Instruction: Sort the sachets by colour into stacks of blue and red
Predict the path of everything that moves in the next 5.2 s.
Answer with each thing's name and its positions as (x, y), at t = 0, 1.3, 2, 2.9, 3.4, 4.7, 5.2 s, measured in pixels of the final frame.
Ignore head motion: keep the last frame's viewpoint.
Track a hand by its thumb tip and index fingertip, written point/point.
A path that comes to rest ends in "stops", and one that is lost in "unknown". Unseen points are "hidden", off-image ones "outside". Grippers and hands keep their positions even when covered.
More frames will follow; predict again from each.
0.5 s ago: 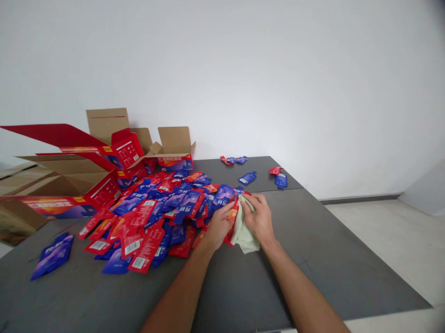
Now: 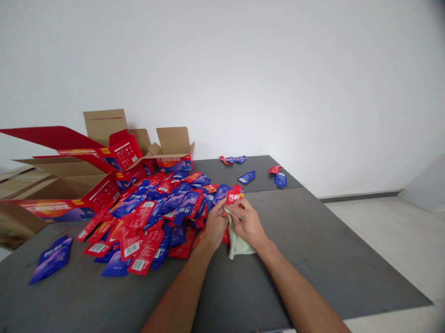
pale green cloth: (238, 240) (235, 236) (239, 236) (255, 245) (265, 248) stops
red sachet: (233, 201) (228, 201) (229, 212) (233, 224) (223, 223) stops
blue sachet: (247, 177) (247, 177) (247, 177) (247, 177) (247, 177) (249, 188) (254, 198)
blue sachet: (280, 180) (280, 180) (280, 180) (280, 180) (280, 180) (275, 186) (281, 203)
red sachet: (275, 169) (275, 169) (275, 169) (275, 169) (275, 169) (268, 178) (269, 196)
left hand: (233, 220)/(231, 197) (225, 202)/(227, 199) (227, 204)/(231, 198) (225, 218)/(227, 207) (256, 203)/(257, 193) (262, 189)/(263, 189) (249, 196)/(254, 200)
right hand: (232, 212)/(225, 207) (231, 211)/(230, 206) (235, 208)/(230, 204) (246, 216)/(242, 214) (261, 202)/(258, 201) (266, 193)/(264, 186) (270, 206)/(266, 201)

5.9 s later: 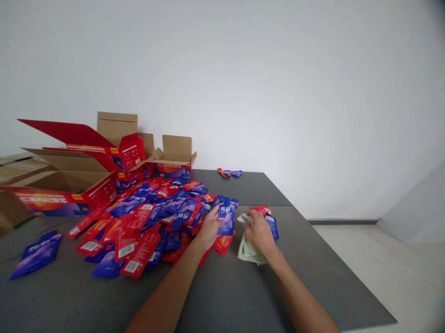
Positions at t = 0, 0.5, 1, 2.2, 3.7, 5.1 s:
pale green cloth: (248, 244) (228, 239) (232, 234) (230, 238) (229, 253) (279, 253)
blue sachet: (225, 217) (220, 209) (222, 224) (221, 212) (212, 210) (211, 220)
left hand: (228, 223)/(226, 203) (221, 226)/(222, 203) (223, 232)/(228, 207) (220, 217)/(217, 204) (217, 214)/(218, 201) (266, 233)/(271, 223)
right hand: (250, 225)/(246, 216) (226, 222)/(218, 215) (234, 222)/(225, 210) (232, 218)/(230, 212) (226, 232)/(216, 224) (272, 232)/(268, 226)

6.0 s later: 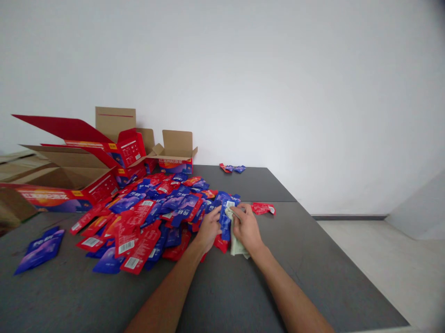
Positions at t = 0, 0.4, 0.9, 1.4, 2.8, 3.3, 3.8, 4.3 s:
pale green cloth: (237, 240) (233, 237) (232, 240) (233, 238) (231, 244) (237, 248) (258, 244) (266, 247)
blue sachet: (227, 217) (222, 217) (223, 210) (219, 209) (226, 214) (221, 206) (226, 245) (226, 245)
left hand: (225, 225)/(225, 205) (222, 226)/(224, 205) (222, 223)/(223, 202) (217, 221)/(217, 203) (224, 213)/(225, 203) (222, 218)/(222, 206) (248, 217)/(252, 209) (265, 214)/(269, 208)
right hand: (237, 215)/(230, 208) (233, 221)/(222, 210) (233, 225)/(220, 214) (236, 217)/(230, 209) (232, 225)/(222, 214) (236, 224)/(227, 216) (260, 224)/(257, 220) (268, 223)/(266, 221)

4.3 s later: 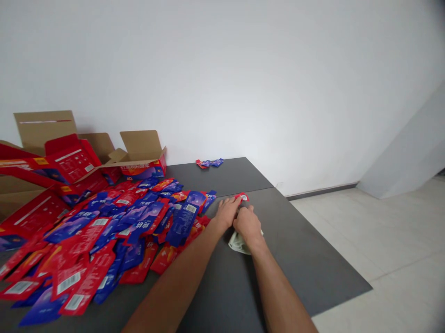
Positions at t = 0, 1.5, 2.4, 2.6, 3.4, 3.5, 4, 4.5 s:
pale green cloth: (240, 242) (212, 239) (207, 243) (205, 248) (202, 251) (203, 252) (204, 248) (218, 254)
red sachet: (240, 199) (194, 223) (196, 220) (194, 212) (191, 213) (191, 213) (195, 217) (190, 216)
left hand: (238, 207)/(242, 200) (190, 219)/(192, 216) (195, 233)/(196, 205) (190, 228)/(189, 202) (183, 212)/(191, 206) (183, 212)/(189, 202) (190, 215)/(193, 203) (186, 213)/(187, 200)
right hand: (240, 217)/(239, 215) (206, 213)/(203, 208) (203, 222)/(192, 213) (197, 227)/(185, 221) (192, 226)/(184, 221) (192, 228)/(183, 223) (201, 223)/(191, 216) (203, 230)/(190, 227)

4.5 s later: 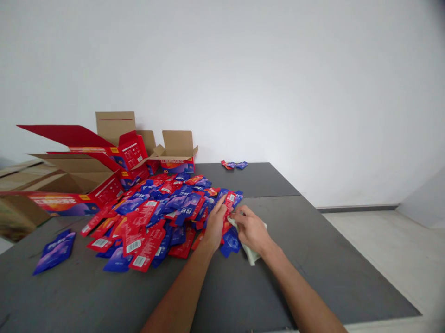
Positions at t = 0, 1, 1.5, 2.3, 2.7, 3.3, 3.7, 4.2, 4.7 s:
pale green cloth: (250, 248) (265, 242) stops
red sachet: (228, 209) (208, 212) hidden hidden hidden hidden hidden hidden hidden
red sachet: (227, 166) (227, 166) (227, 166) (227, 166) (227, 166) (225, 163) (226, 164) (232, 170) (240, 180)
blue sachet: (232, 165) (232, 165) (232, 165) (232, 165) (232, 165) (232, 164) (234, 166) (240, 173) (250, 185)
blue sachet: (241, 166) (241, 166) (241, 166) (241, 166) (241, 166) (242, 163) (242, 164) (247, 170) (258, 183)
left hand: (227, 205)/(227, 195) (219, 220)/(217, 206) (212, 209)/(210, 198) (225, 181)/(225, 176) (232, 172)/(231, 166) (233, 169)/(232, 162) (235, 169)/(235, 166) (239, 179)/(240, 175) (247, 194)/(250, 191)
right hand: (241, 223)/(229, 219) (223, 215)/(226, 204) (214, 203)/(215, 197) (228, 178)/(225, 177) (236, 172)/(235, 171) (238, 168)/(238, 162) (237, 170)/(238, 166) (243, 179)/(242, 175) (254, 192)/(252, 190)

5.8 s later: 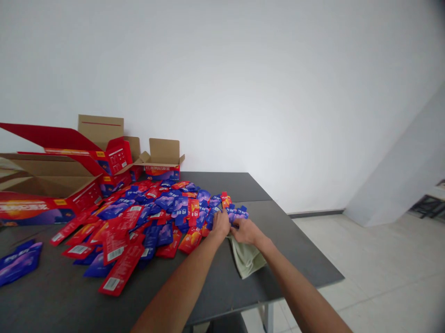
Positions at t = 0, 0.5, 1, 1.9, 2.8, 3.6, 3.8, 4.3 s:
pale green cloth: (246, 256) (237, 248) (212, 236) (213, 236) (209, 242) (214, 249) (226, 241) (235, 241)
blue sachet: (229, 213) (218, 210) (202, 207) (201, 204) (201, 209) (203, 211) (205, 210) hidden
left hand: (228, 222)/(227, 214) (219, 213)/(219, 213) (204, 221)/(201, 200) (202, 217)/(200, 197) (197, 204)/(202, 205) (204, 210)/(205, 202) (207, 215)/(208, 204) (211, 222)/(217, 218)
right hand: (231, 227)/(234, 228) (232, 225)/(227, 222) (206, 215)/(199, 210) (206, 217)/(196, 213) (205, 218)/(197, 214) (210, 218)/(203, 217) (224, 214)/(220, 212) (230, 221)/(230, 216)

